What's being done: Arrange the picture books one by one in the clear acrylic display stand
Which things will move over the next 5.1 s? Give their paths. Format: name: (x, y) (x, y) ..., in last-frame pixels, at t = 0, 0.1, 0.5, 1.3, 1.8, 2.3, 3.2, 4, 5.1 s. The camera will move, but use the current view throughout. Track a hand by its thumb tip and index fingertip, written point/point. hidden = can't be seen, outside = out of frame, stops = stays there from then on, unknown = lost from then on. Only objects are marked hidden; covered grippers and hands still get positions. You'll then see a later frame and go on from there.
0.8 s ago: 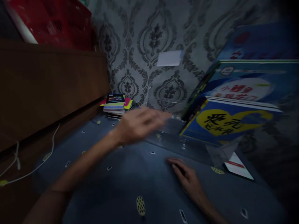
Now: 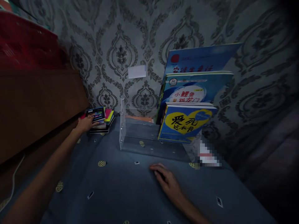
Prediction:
blue Earth picture book with black back cover: (96, 114) (95, 114) (95, 119) (96, 152) (96, 154) (96, 166) (104, 190) (144, 212) (187, 211)
left hand: (97, 121)/(95, 119) (95, 124)/(95, 120) (90, 128)/(94, 123) (101, 139)/(99, 134) (101, 143)/(100, 137) (102, 151)/(102, 144) (108, 166)/(110, 156) (136, 178)/(137, 166) (170, 178)/(169, 167)
right hand: (154, 171)/(148, 170) (154, 171)/(148, 171) (154, 171)/(148, 171) (154, 172)/(147, 171) (155, 173)/(147, 171) (155, 174)/(148, 172) (155, 175)/(147, 172) (156, 180)/(151, 173) (186, 181)/(178, 172)

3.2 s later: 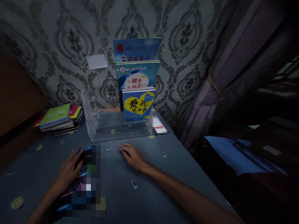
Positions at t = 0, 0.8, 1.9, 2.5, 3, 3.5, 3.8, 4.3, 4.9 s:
blue Earth picture book with black back cover: (79, 182) (115, 182) (147, 167) stops
left hand: (81, 160)/(83, 151) (108, 160)/(109, 151) (135, 150)/(135, 143) (131, 151)/(133, 145) (134, 152)/(135, 144) stops
right hand: (123, 152)/(117, 152) (125, 156)/(121, 152) (146, 148)/(141, 145) (135, 152)/(130, 143) (137, 153)/(134, 144) (140, 151)/(136, 143) (145, 150)/(140, 143) (150, 148)/(143, 142) (151, 150)/(144, 144)

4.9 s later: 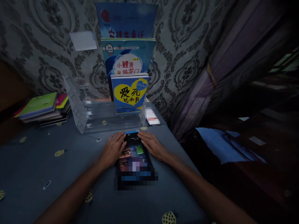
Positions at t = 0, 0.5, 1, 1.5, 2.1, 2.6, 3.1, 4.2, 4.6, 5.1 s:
left hand: (125, 142)/(127, 135) (126, 142)/(127, 135) (131, 139)/(135, 133) (135, 138)/(140, 132) (136, 139)/(141, 134) (137, 139)/(141, 134) (137, 140)/(141, 135) (141, 160)/(148, 154) (141, 159)/(147, 154) (142, 163)/(148, 156)
right hand: (142, 141)/(136, 135) (143, 145)/(137, 137) (143, 144)/(137, 138) (143, 145)/(136, 138) (143, 148)/(137, 141) (145, 156)/(138, 147) (152, 172)/(142, 160) (151, 173)/(142, 161) (155, 186)/(144, 173) (159, 194)/(148, 181)

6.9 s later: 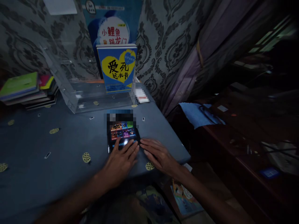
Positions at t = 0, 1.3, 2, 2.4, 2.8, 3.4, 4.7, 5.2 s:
blue Earth picture book with black back cover: (122, 133) (122, 133) (122, 133) (122, 133) (122, 133) (122, 133) (127, 128) (127, 111)
left hand: (137, 158)/(141, 148) (114, 164)/(117, 153) (114, 163)/(118, 152) (114, 162)/(118, 151) (114, 162)/(118, 151) (111, 150)/(116, 143) (117, 117)/(115, 109) (110, 118)/(116, 110)
right hand: (146, 151)/(138, 145) (124, 159)/(115, 151) (111, 144)/(104, 140) (109, 126)/(103, 124) (114, 117)/(109, 114) (129, 119)/(126, 113) (134, 115)/(136, 103) (143, 112)/(137, 106)

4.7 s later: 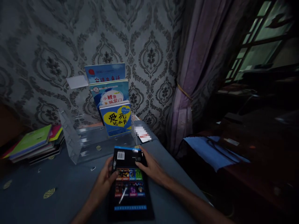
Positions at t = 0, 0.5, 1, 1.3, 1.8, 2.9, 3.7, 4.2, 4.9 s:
blue Earth picture book with black back cover: (130, 182) (127, 164) (129, 184) stops
left hand: (118, 168)/(116, 156) (109, 175)/(115, 164) (106, 197)/(122, 187) (111, 195)/(122, 186) (112, 195)/(123, 186) (112, 195)/(121, 185) (113, 178)/(116, 166) (115, 168)/(119, 160) (129, 162)/(135, 156)
right hand: (136, 162)/(137, 147) (144, 162)/(137, 156) (150, 188)/(137, 184) (127, 181)/(117, 175) (119, 170)/(116, 160) (131, 163)/(128, 155) (135, 156)/(129, 150) (136, 154)/(130, 148) (136, 151)/(130, 145)

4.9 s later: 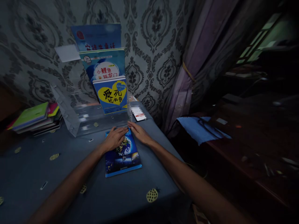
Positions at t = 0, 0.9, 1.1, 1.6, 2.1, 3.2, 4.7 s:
left hand: (124, 136)/(129, 131) (126, 142)/(134, 138) (126, 145)/(135, 141) (127, 145)/(135, 142) (127, 145)/(135, 141) (128, 140)/(130, 132) (128, 141)/(129, 133)
right hand: (130, 127)/(126, 122) (129, 127)/(125, 124) (129, 127)/(125, 124) (127, 132)/(123, 132) (128, 136)/(123, 132) (127, 134)/(124, 129) (129, 138)/(125, 131)

